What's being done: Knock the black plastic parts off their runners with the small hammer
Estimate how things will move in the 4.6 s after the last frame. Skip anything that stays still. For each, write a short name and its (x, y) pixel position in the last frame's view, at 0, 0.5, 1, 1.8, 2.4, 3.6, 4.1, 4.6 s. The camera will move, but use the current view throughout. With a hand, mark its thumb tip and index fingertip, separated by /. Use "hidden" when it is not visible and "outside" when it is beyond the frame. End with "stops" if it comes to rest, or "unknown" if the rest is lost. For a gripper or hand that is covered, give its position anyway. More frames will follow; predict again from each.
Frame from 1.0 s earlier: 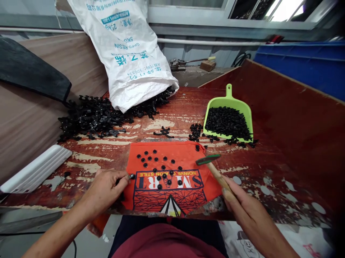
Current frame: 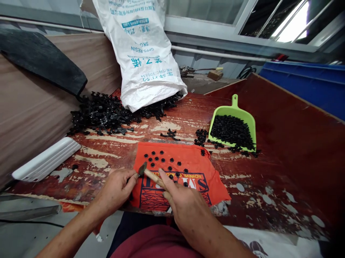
small wooden-handled hammer: (163, 186) (166, 182) (177, 182) (188, 191) (187, 191) (183, 195) (184, 194) (173, 160)
black plastic runner frame: (128, 181) (130, 180) (129, 182) (136, 175) (130, 156) (137, 161) stops
left hand: (137, 176)/(134, 187) (137, 176)/(131, 188) (134, 173)/(132, 185) (142, 162)/(137, 173) (139, 148)/(134, 160) (143, 154)/(138, 162) (144, 156)/(139, 163) (141, 155)/(136, 162)
right hand: (169, 193)/(160, 171) (166, 191)/(160, 167) (180, 189)/(172, 167) (193, 199)/(182, 176) (193, 201)/(181, 178) (190, 208)/(180, 182) (191, 203)/(178, 179) (172, 165)/(165, 149)

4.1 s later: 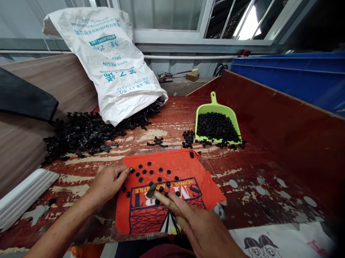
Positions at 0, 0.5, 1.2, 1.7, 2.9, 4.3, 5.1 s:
small wooden-handled hammer: (174, 208) (156, 173) (151, 169) (151, 177) (179, 165) (223, 182) (223, 182)
black plastic runner frame: (123, 181) (124, 180) (124, 182) (124, 182) (119, 179) (78, 230) (88, 234)
small round black plastic part: (128, 194) (128, 194) (128, 194) (128, 194) (128, 194) (128, 194) (123, 203)
left hand: (129, 172)/(126, 181) (127, 171)/(122, 181) (128, 170)/(125, 182) (128, 171)/(125, 182) (124, 168)/(124, 180) (90, 210)/(90, 223) (97, 219)/(98, 221)
right hand: (183, 216)/(166, 192) (158, 178)/(150, 162) (153, 179)/(146, 158) (153, 179)/(146, 160) (180, 168)/(171, 149) (134, 200)/(132, 205) (124, 202)/(122, 207)

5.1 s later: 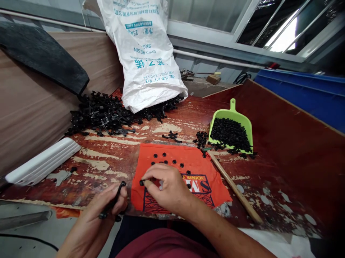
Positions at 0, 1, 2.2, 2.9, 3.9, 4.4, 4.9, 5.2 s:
small wooden-handled hammer: (231, 183) (231, 183) (231, 183) (231, 183) (233, 176) (199, 196) (193, 193) (192, 194)
black plastic runner frame: (113, 201) (134, 209) (142, 191) (149, 187) (150, 186) (147, 184) stops
left hand: (121, 191)/(121, 193) (139, 197)/(142, 201) (148, 178)/(145, 188) (157, 181)/(154, 189) (156, 180)/(151, 191) (155, 179)/(146, 190) (155, 179)/(150, 191) (155, 180)/(149, 192)
right hand: (145, 182)/(143, 185) (166, 198)/(160, 202) (159, 182)/(161, 183) (159, 180)/(162, 182) (233, 180)/(234, 180) (211, 212)/(198, 188) (202, 211)/(193, 184) (200, 212)/(192, 186)

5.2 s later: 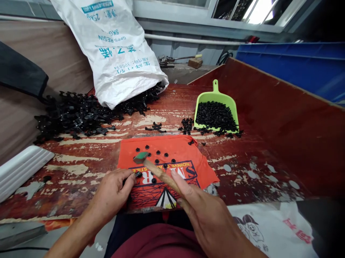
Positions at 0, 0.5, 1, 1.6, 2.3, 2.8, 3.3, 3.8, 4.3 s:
small wooden-handled hammer: (170, 182) (167, 188) (178, 179) (184, 178) (180, 177) (178, 178) (165, 167) (160, 164) (161, 163)
black plastic runner frame: (127, 182) (129, 180) (123, 175) (114, 166) (116, 165) (121, 157) stops
left hand: (135, 174)/(130, 188) (135, 175)/(132, 189) (128, 166)/(132, 170) (129, 155)/(125, 160) (136, 152)/(124, 163) (137, 153)/(124, 161) (134, 155)/(125, 161) (134, 155)/(125, 162) (134, 152)/(125, 160)
right hand: (182, 199)/(170, 174) (183, 201)/(168, 176) (187, 194)/(176, 169) (190, 189)/(180, 170) (187, 189)/(176, 172) (186, 189)/(176, 173) (175, 175)/(163, 158) (172, 177)/(162, 158) (172, 175)/(162, 154)

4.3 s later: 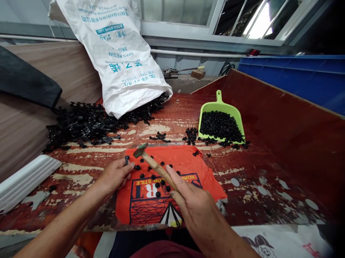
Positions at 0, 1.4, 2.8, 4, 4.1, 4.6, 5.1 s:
small wooden-handled hammer: (166, 177) (180, 187) (176, 177) (168, 181) (167, 181) (178, 181) (195, 193)
black plastic runner frame: (125, 168) (122, 177) (147, 205) (145, 200) (143, 204) (120, 189) (130, 176)
left hand: (139, 164)/(129, 171) (124, 184)/(121, 178) (139, 212)/(144, 208) (134, 216)/(138, 194) (151, 206)/(153, 199) (131, 180)/(129, 186) (139, 175)/(135, 181)
right hand: (177, 190)/(167, 167) (189, 199)/(177, 176) (164, 188)/(161, 184) (158, 202)/(156, 188) (158, 202)/(158, 192) (173, 197)/(168, 192) (196, 206)/(190, 209)

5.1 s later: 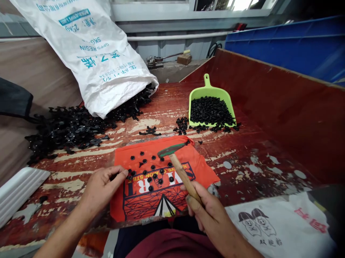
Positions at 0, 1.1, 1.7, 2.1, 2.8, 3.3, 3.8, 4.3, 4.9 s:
small wooden-handled hammer: (187, 182) (188, 182) (184, 183) (163, 179) (159, 173) (156, 180) (186, 157) (218, 165) (222, 174)
black plastic runner frame: (120, 176) (119, 177) (122, 179) (122, 178) (122, 177) (121, 176) (120, 181) (108, 203) (127, 203)
left hand: (128, 174)/(126, 180) (128, 173)/(127, 181) (128, 175)/(125, 187) (129, 172)/(124, 186) (130, 177)/(127, 183) (131, 175)/(123, 186) (125, 173)/(127, 175) (113, 187)/(119, 184) unknown
right hand: (187, 195)/(182, 198) (188, 192)/(182, 192) (187, 192)/(180, 191) (172, 191)/(160, 170) (171, 187)/(159, 165) (170, 190)/(158, 167) (196, 169)/(186, 153) (193, 163)/(186, 160) (151, 205)/(149, 211)

